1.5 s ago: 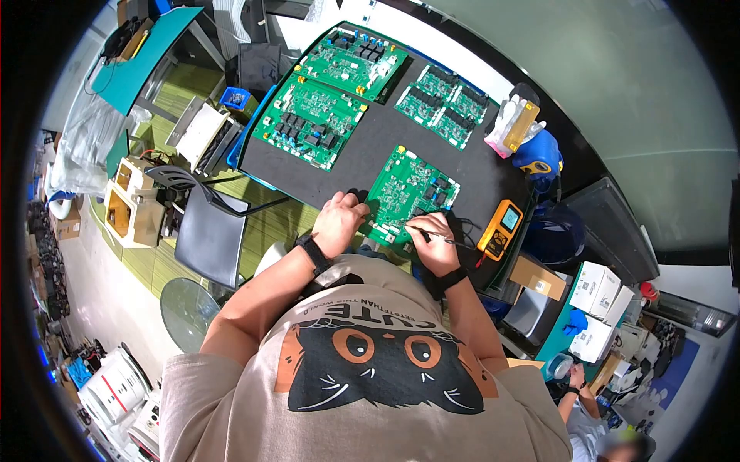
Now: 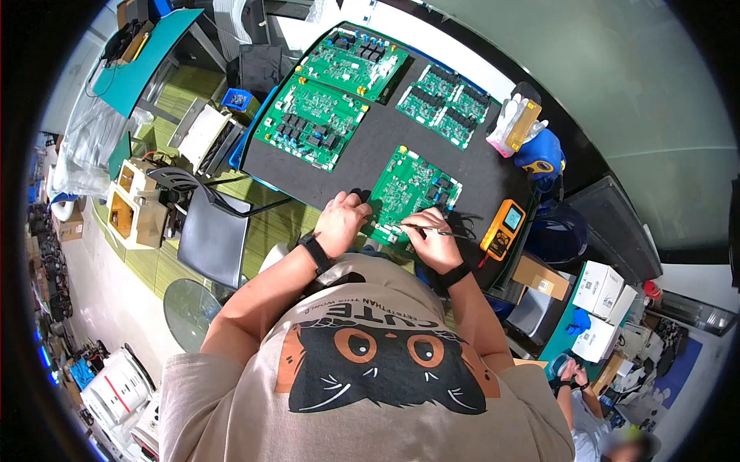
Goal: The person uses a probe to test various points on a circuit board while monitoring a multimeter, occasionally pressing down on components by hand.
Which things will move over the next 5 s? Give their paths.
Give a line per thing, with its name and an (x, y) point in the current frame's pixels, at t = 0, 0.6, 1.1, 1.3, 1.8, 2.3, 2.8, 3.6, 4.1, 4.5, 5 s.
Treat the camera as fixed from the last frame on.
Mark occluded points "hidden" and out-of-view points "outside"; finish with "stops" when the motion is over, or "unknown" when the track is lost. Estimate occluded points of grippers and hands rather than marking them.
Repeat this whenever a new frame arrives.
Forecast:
thin black test probe: (432, 231) (425, 236) (424, 236) (423, 236) (423, 237) (423, 237) (426, 234) (422, 235) (416, 240) (429, 234) (425, 235)

